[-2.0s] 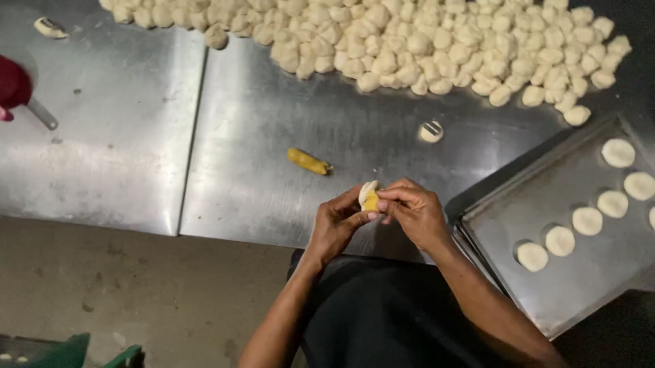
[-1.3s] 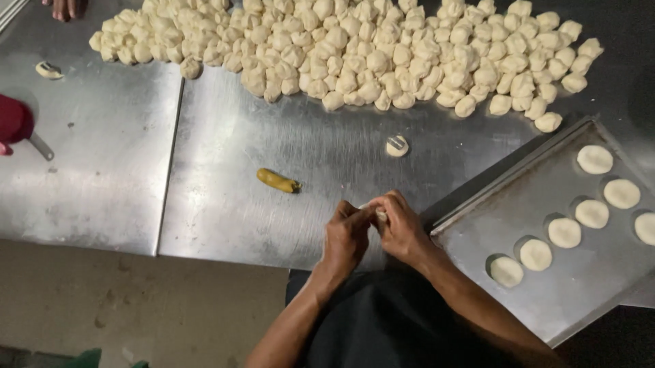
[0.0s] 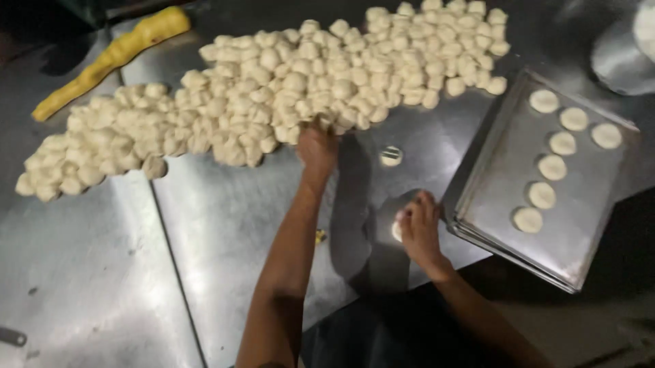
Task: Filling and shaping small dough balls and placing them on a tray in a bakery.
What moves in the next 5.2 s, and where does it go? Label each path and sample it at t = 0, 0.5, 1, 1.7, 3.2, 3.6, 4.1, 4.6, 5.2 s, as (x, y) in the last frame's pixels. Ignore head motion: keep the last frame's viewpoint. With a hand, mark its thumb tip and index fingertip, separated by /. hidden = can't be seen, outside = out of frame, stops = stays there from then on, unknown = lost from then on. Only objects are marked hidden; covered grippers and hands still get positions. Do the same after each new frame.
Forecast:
white dough ball: (399, 230) (548, 197) (589, 145) hidden (593, 154) stops
white dough ball: (323, 122) (398, 199) (393, 219) (269, 277) (428, 213) (410, 216) (401, 221) (393, 226) (520, 139)
left hand: (332, 125)/(320, 113) (375, 207)/(376, 193) (377, 224)/(366, 216) (265, 275)/(260, 266) (417, 225)/(417, 215) (400, 232)/(391, 210) (294, 194)/(293, 184) (298, 90)/(293, 74) (361, 231)/(361, 223)
right hand: (401, 213)/(408, 206) (541, 204)/(547, 194) (561, 160)/(571, 146) (338, 248)/(334, 233) (419, 218)/(412, 203) (413, 218)/(412, 212) (386, 196)/(407, 169) (393, 218)/(400, 204) (510, 151)/(516, 138)

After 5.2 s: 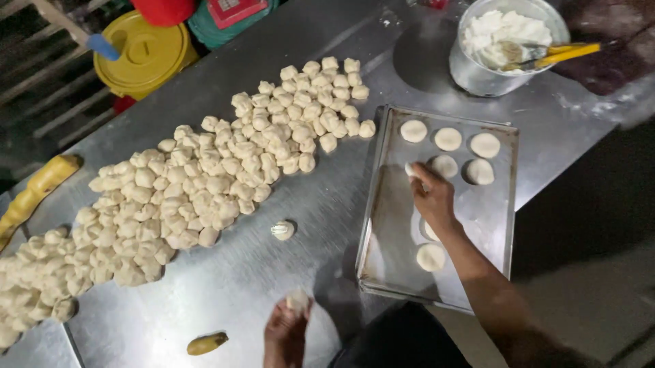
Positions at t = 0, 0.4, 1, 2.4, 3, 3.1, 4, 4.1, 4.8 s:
white dough ball: (411, 170) (407, 151) (417, 149) stops
white dough ball: (297, 302) (265, 346) (191, 342) (322, 291) (323, 302) (323, 293) (343, 318) (379, 309) (463, 184)
white dough ball: hidden hidden hidden hidden hidden hidden hidden (211, 247) (276, 305)
left hand: (288, 309)/(292, 296) (264, 348)/(260, 335) (187, 342)/(185, 336) (324, 306)/(310, 290) (272, 351)/(263, 323) (254, 351)/(245, 327) (209, 240)/(211, 235) (211, 263)/(204, 260) (279, 320)/(274, 296)
right hand: (413, 179)/(414, 164) (398, 168)/(410, 144) (239, 335)/(226, 321) (325, 288)/(316, 284) (322, 306)/(322, 307) (325, 298)/(326, 297) (352, 316)/(351, 307) (385, 314)/(384, 296) (463, 204)/(464, 186)

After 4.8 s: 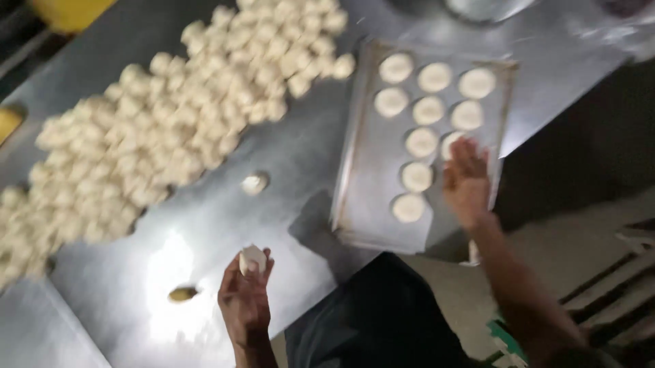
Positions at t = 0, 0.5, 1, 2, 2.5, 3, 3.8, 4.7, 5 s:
white dough ball: (453, 146) hidden hidden (474, 148) stops
white dough ball: (253, 260) (180, 302) (210, 266) (310, 241) (301, 246) (318, 258) (330, 253) (396, 131) (391, 124)
white dough ball: hidden hidden hidden hidden hidden hidden hidden (248, 268) (147, 332)
left hand: (250, 275)/(248, 252) (163, 315)/(157, 309) (189, 279)/(185, 276) (287, 250)/(283, 246) (286, 277)/(274, 247) (202, 306)/(202, 293) (174, 185)/(142, 177) (236, 271)/(244, 261) (149, 334)/(137, 327)
right hand: (450, 168)/(453, 148) (263, 266)/(256, 260) (202, 291)/(194, 290) (303, 270)/(284, 242) (299, 256)/(289, 249) (303, 235)/(314, 216) (332, 256)/(337, 246) (386, 147)/(389, 127) (380, 146)/(381, 143)

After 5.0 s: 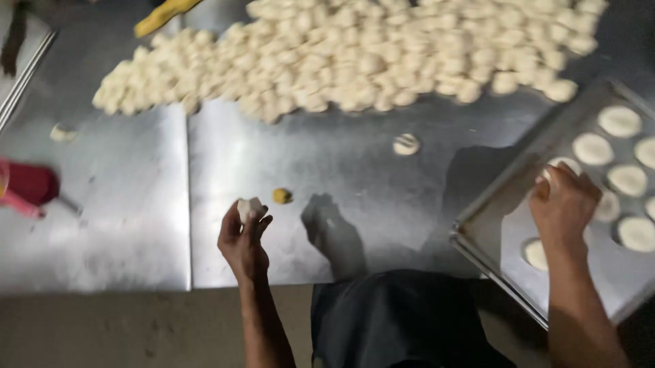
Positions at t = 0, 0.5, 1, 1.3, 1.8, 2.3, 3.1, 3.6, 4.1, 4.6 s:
white dough ball: (561, 170) (573, 179) stops
white dough ball: (250, 210) (259, 189) (275, 179) (321, 191) (410, 216) (398, 215) (404, 236) (406, 246) (541, 288) (597, 254)
white dough ball: hidden hidden hidden hidden hidden hidden hidden (259, 119) (338, 167) (373, 205)
left hand: (253, 212)/(242, 200) (257, 191)/(254, 184) (271, 178)/(272, 175) (311, 204)/(316, 193) (409, 224)/(411, 214) (392, 236)/(392, 208) (305, 233)/(314, 218) (273, 120)/(265, 116) (316, 165)/(316, 156) (356, 201)/(359, 194)
right hand: (543, 184)/(547, 182) (290, 202)/(284, 183) (302, 200)/(304, 194) (324, 213)/(322, 200) (411, 235)/(412, 209) (403, 233)/(399, 213) (388, 204)/(421, 189) (400, 246)/(416, 240) (543, 296)/(554, 286) (577, 266)/(605, 254)

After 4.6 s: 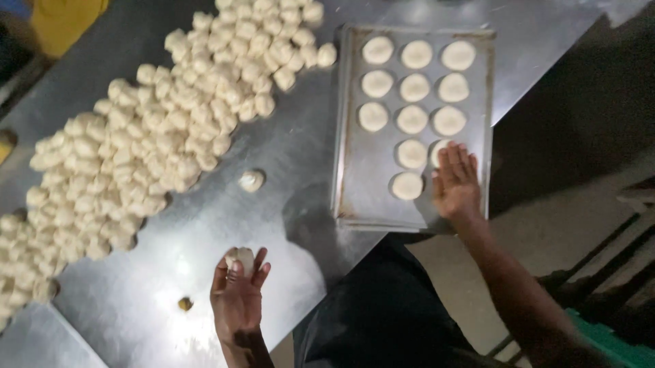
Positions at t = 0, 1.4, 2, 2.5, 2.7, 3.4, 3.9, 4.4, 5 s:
white dough ball: (443, 154) (436, 169) stops
white dough ball: (241, 261) (180, 284) (185, 230) stops
small roll of yellow filling: (185, 304) (273, 257) (294, 258) (211, 286) outside outside outside hidden hidden
left hand: (236, 263)/(239, 252) (186, 276)/(177, 272) (199, 290)/(191, 282) (202, 367)/(205, 354) outside outside outside outside outside
right hand: (435, 174)/(441, 153) (270, 263)/(268, 253) (292, 265)/(287, 257) (217, 292)/(208, 288) outside outside outside outside outside

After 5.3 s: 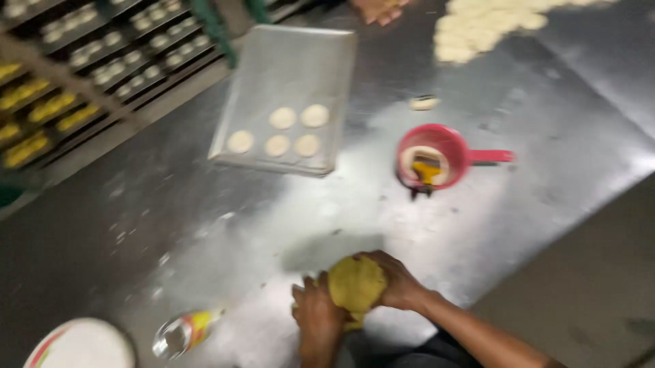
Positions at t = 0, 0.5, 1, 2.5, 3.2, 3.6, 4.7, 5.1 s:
large lump of yellow filling: (355, 285) (612, 208) (562, 163) (561, 144) stops
left hand: (349, 318)/(326, 277) (541, 214)/(551, 181) (550, 200)/(538, 138) outside outside outside outside outside
right hand: (365, 309)/(356, 258) (588, 222)/(617, 183) (543, 193)/(540, 133) outside outside outside outside outside

